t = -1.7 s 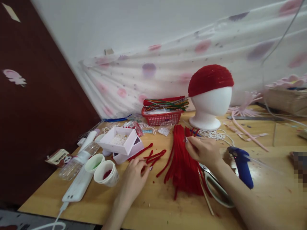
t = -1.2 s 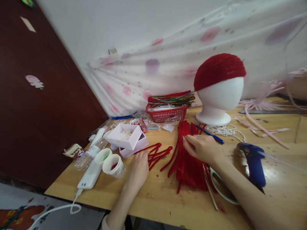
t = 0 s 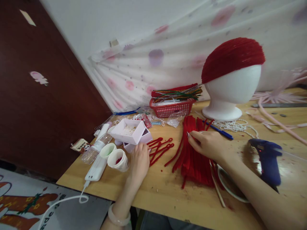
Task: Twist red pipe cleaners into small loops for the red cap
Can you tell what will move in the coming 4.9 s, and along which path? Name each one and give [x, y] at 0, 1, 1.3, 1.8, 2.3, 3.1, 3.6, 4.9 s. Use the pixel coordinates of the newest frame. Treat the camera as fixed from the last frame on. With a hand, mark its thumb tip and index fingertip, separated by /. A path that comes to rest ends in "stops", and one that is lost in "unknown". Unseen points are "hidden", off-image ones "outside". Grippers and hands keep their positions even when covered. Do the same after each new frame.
red pipe cleaner: hidden hidden hidden [182, 152] [166, 139] [151, 124] [164, 129] [199, 137]
looped red pipe cleaner: [162, 153] [162, 153] [154, 147] [148, 149] stops
small bunch of looped red pipe cleaners: [154, 145] [151, 143] [149, 144] [143, 147] stops
left hand: [147, 150]/[149, 151] [147, 157]/[155, 148] [150, 161]/[159, 153] [183, 159]/[184, 165] [160, 156]/[156, 168] [139, 143]/[140, 147] [161, 155]/[166, 163] [177, 173]/[174, 173]
right hand: [189, 136]/[195, 142] [188, 137]/[194, 144] [188, 135]/[193, 141] [187, 134]/[192, 142] [184, 133]/[189, 117] [174, 141]/[171, 147] [169, 145]/[176, 149] [174, 142]/[176, 153]

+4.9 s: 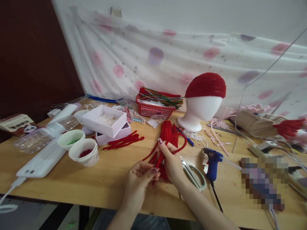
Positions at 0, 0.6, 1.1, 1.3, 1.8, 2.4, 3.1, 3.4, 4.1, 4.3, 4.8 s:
red pipe cleaner: [181, 139] [185, 140] [183, 139] [185, 138] [174, 144] [170, 152] [161, 151] [159, 154] [161, 158] [162, 156] [164, 154]
left hand: [157, 169]/[151, 169] [153, 165]/[158, 171] [158, 171]/[157, 180] [159, 169]/[157, 179] [150, 175]/[148, 184] [147, 170]/[143, 179] [145, 169]/[143, 179] [139, 164]/[143, 175] [155, 170]/[153, 186] [157, 169]/[155, 184] [152, 156]/[161, 167]
right hand: [158, 140]/[157, 151] [156, 143]/[155, 155] [155, 145]/[155, 157] [153, 147]/[153, 159] [146, 160]/[152, 168] [148, 155]/[151, 160] [174, 138]/[174, 131] [170, 138]/[173, 132] [171, 137]/[171, 132] [172, 137]/[173, 131] [167, 139]/[166, 132]

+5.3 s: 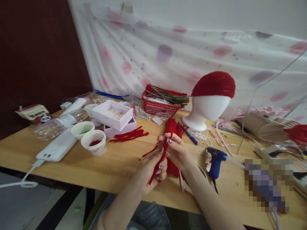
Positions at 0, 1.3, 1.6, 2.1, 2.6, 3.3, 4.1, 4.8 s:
red pipe cleaner: [162, 157] [164, 153] [165, 152] [165, 152] [166, 150] [163, 158] [157, 165] [150, 142]
left hand: [165, 146]/[167, 156] [177, 166]/[164, 175] [177, 166]/[167, 175] [174, 163]/[172, 171] [169, 165]/[171, 168] [167, 178]/[167, 168] [165, 146]/[158, 150] [152, 140]/[156, 139]
right hand: [167, 140]/[166, 135] [161, 148]/[158, 125] [162, 146]/[158, 124] [161, 144]/[160, 124] [169, 138]/[167, 125] [167, 141]/[166, 134] [166, 141]/[162, 135] [174, 140]/[155, 130]

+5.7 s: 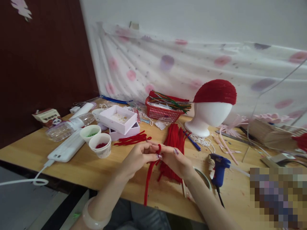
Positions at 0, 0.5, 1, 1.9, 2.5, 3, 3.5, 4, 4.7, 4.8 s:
red pipe cleaner: [151, 169] [153, 165] [153, 168] [154, 158] [153, 166] [165, 159] [157, 145] [165, 166] [163, 144] [163, 153]
left hand: [162, 158]/[163, 152] [162, 149]/[160, 146] [153, 146]/[154, 142] [155, 150]/[154, 149] [152, 154]/[161, 148] [171, 157]/[168, 161] [159, 144]/[160, 142] [170, 155]/[173, 159] [129, 145]/[128, 138] [136, 140]/[136, 140]
right hand: [175, 151]/[156, 148] [165, 156]/[155, 140] [165, 155]/[154, 138] [172, 152]/[154, 137] [189, 143]/[156, 138] [195, 141]/[161, 143] [192, 147]/[162, 130] [195, 135]/[170, 143] [204, 134]/[172, 127] [206, 134]/[176, 133]

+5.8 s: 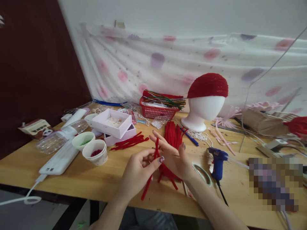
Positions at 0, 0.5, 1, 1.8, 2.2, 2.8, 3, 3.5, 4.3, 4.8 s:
red pipe cleaner: [157, 159] [161, 164] [162, 163] [151, 160] [155, 163] [158, 163] [159, 166] [152, 149] [158, 159] [157, 153]
left hand: [161, 156]/[162, 156] [164, 157]/[156, 168] [163, 152]/[167, 159] [158, 150]/[160, 154] [162, 155]/[154, 166] [157, 153]/[160, 154] [158, 157]/[160, 161] [154, 152]/[149, 159] [161, 156]/[153, 161] [155, 148]/[159, 151]
right hand: [182, 141]/[152, 139] [177, 150]/[151, 139] [177, 139]/[152, 138] [181, 145]/[153, 137] [180, 141]/[152, 136] [182, 134]/[154, 134] [185, 134]/[154, 135] [182, 141]/[155, 136] [189, 135]/[157, 133] [190, 131]/[160, 129]

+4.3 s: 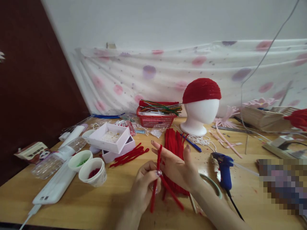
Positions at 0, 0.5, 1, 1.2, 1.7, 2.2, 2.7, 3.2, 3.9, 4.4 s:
red pipe cleaner: [158, 174] [157, 167] [162, 170] [156, 157] [155, 166] [161, 167] [158, 161] [161, 165] [161, 163] [165, 169]
left hand: [161, 170]/[153, 177] [155, 161]/[158, 165] [163, 169]/[160, 175] [155, 166]/[155, 175] [157, 170]/[155, 172] [165, 169]/[157, 180] [162, 164]/[161, 168] [160, 169]/[162, 173] [165, 166]/[168, 170] [166, 169]/[168, 172]
right hand: [187, 144]/[154, 145] [187, 140]/[157, 140] [188, 141]/[157, 140] [183, 145]/[157, 143] [182, 141]/[154, 143] [183, 142]/[154, 142] [181, 140]/[157, 139] [183, 139]/[158, 141] [161, 155]/[160, 137] [164, 161]/[159, 138]

